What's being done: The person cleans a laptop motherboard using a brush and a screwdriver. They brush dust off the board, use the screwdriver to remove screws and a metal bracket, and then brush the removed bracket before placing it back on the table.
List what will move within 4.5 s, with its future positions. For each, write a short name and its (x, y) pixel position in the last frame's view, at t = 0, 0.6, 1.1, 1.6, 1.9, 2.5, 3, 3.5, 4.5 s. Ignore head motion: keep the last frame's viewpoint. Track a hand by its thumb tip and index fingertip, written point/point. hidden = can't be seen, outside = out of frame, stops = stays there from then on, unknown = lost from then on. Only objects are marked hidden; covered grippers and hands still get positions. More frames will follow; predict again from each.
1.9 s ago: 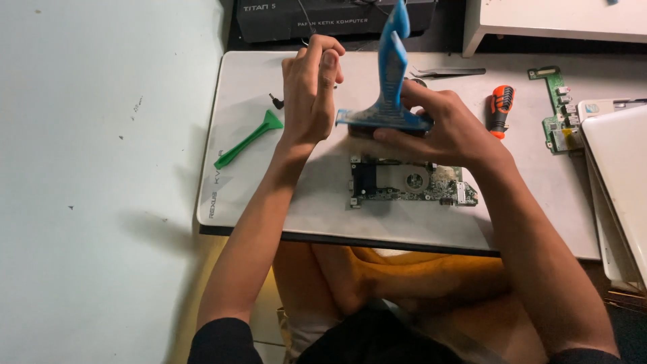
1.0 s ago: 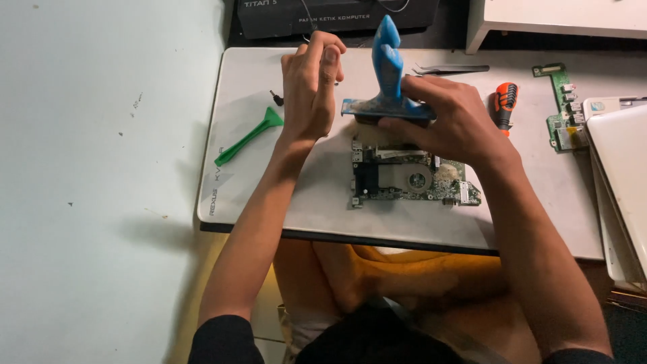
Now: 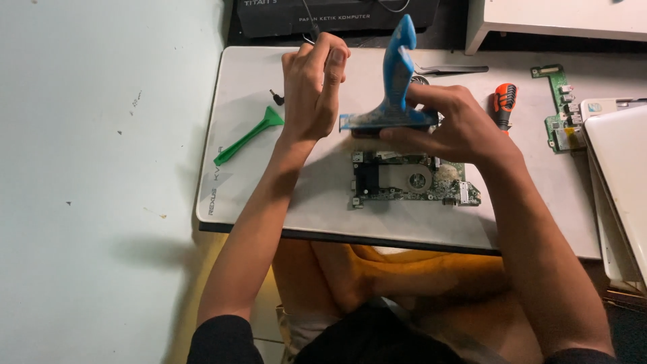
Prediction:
wide paintbrush with blue handle: (395, 103) (427, 90) (461, 68) (482, 71) (495, 93) (450, 161) (482, 148) (371, 202) (520, 170)
left hand: (337, 53)/(349, 65) (340, 54)/(350, 69) (380, 79)/(368, 88) (397, 156)/(396, 114) (396, 156)/(393, 120) (399, 154)/(393, 121) (398, 156)/(394, 118) (401, 156)/(395, 118) (393, 198)/(404, 152)
right hand: (388, 138)/(390, 118) (417, 126)/(413, 100) (438, 95)/(455, 72) (459, 89)/(467, 62) (472, 103)/(488, 79) (439, 176)/(439, 147) (451, 165)/(471, 136) (367, 215)/(362, 188) (484, 178)/(514, 158)

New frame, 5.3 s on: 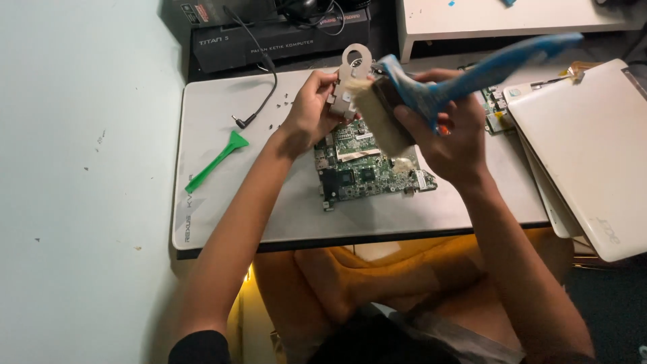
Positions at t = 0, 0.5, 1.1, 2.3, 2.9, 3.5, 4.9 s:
wide paintbrush with blue handle: (430, 97) (403, 45) (385, 54) (379, 67) (382, 61) (386, 55) (403, 52)
metal heatsink bracket with round hole: (350, 81) (331, 72) (331, 83) (307, 67) (325, 69) (325, 69) (336, 87)
left hand: (336, 71)/(361, 67) (310, 52)/(356, 68) (339, 79)/(346, 83) (292, 60)/(318, 56) (312, 58)/(348, 57) (312, 59)/(337, 69) (338, 80)/(343, 71)
right hand: (397, 107)/(416, 79) (381, 53)/(397, 25) (365, 64)/(376, 38) (355, 83)/(363, 55) (360, 71)/(372, 46) (359, 69)/(376, 39) (375, 57)/(381, 26)

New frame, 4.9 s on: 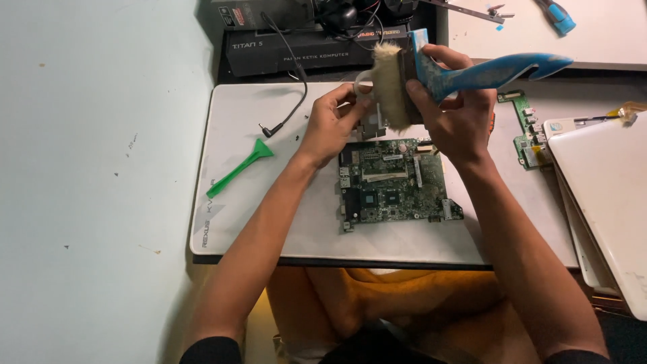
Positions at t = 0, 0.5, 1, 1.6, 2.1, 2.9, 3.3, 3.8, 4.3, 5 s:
wide paintbrush with blue handle: (445, 81) (445, 86) (452, 83) (420, 98) (432, 92) (433, 87) (416, 98) (439, 84) (421, 103) (403, 116)
metal heatsink bracket with round hole: (369, 107) (364, 103) (370, 102) (351, 78) (359, 82) (367, 78) (344, 71) (338, 82) (353, 103) (342, 96)
left hand: (372, 101)/(378, 91) (369, 96)/(372, 86) (374, 98)/(378, 87) (339, 80)/(343, 62) (350, 85)/(354, 63) (363, 89)/(367, 67) (332, 75)/(332, 66) (323, 82)/(327, 64) (337, 76)/(378, 66) (320, 74)/(367, 69)
right hand: (414, 83)/(425, 53) (412, 89)/(424, 58) (417, 83)/(437, 51) (395, 108)/(400, 77) (402, 100)/(411, 68) (405, 91)/(414, 62) (391, 108)/(394, 80) (410, 90)/(419, 60) (389, 101)/(407, 69) (373, 131)/(372, 97)

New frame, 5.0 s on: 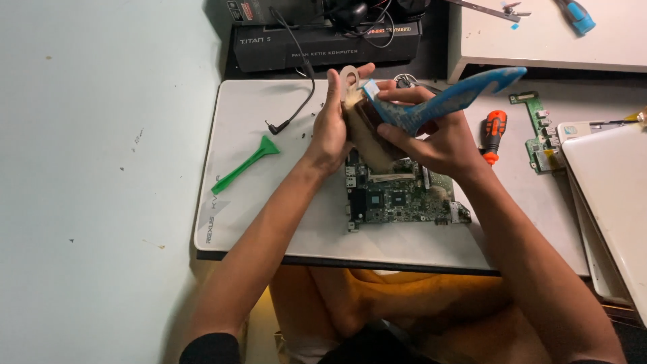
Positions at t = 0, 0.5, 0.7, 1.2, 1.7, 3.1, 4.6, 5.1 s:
wide paintbrush with blue handle: (412, 116) (424, 115) (543, 51) (518, 65) (516, 60) (411, 128) (461, 121) (486, 104)
metal heatsink bracket with round hole: (351, 94) (333, 87) (303, 80) (366, 92) stops
left hand: (329, 72)/(377, 67) (305, 64)/(353, 50) (263, 57)/(322, 46) (369, 91)/(364, 57) (362, 91)/(365, 77) (326, 79)/(366, 102) (348, 83)/(386, 110) (386, 112)/(393, 124)
right hand: (381, 130)/(381, 96) (392, 130)/(393, 103) (507, 40)/(534, 19) (480, 55)/(506, 29) (487, 54)/(505, 29) (390, 145)/(403, 122) (443, 139)/(451, 117) (463, 105)/(488, 93)

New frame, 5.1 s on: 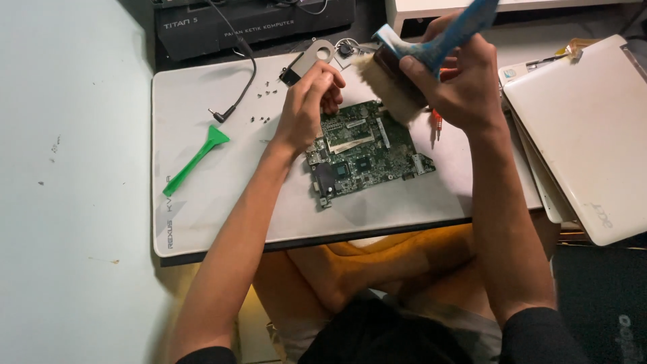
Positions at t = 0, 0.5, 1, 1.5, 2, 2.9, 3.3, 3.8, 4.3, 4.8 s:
wide paintbrush with blue handle: (427, 55) (424, 113) (452, 120) (454, 128) (444, 131) (433, 132) (420, 128) (354, 182) (353, 154) (328, 164)
left hand: (330, 78)/(341, 91) (369, 121)/(358, 103) (372, 131)/(368, 117) (373, 129)/(369, 116) (372, 127)/(367, 112) (372, 127)/(367, 113) (372, 128)/(369, 114) (373, 128)/(368, 115) (365, 124)/(361, 117) (370, 121)/(369, 116)
right hand: (405, 59)/(427, 43) (403, 118)/(396, 95) (432, 120)/(429, 101) (430, 133)/(427, 114) (418, 135)/(416, 112) (406, 138)/(404, 116) (397, 132)/(390, 108) (354, 200)/(340, 179) (341, 178)/(366, 170) (316, 188)/(315, 167)

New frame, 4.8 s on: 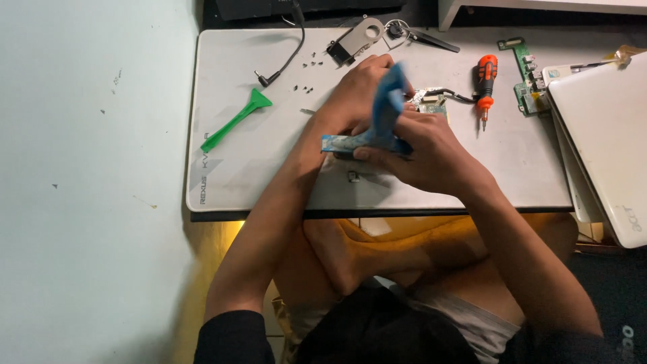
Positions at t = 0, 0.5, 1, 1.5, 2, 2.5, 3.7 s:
wide paintbrush with blue handle: (376, 134) (376, 168) (417, 109) (380, 122) (387, 120) (379, 95) (391, 87)
left hand: (411, 103)/(409, 98) (416, 110)/(411, 99) (388, 101)/(409, 97) (395, 44)/(409, 82) (375, 31)/(407, 70) (353, 21)/(383, 48) (345, 15)/(390, 55)
right hand: (360, 157)/(362, 137) (365, 193)/(369, 176) (402, 125)/(402, 102) (365, 143)/(363, 122) (370, 142)/(370, 120) (363, 112)/(374, 94) (370, 105)/(375, 90)

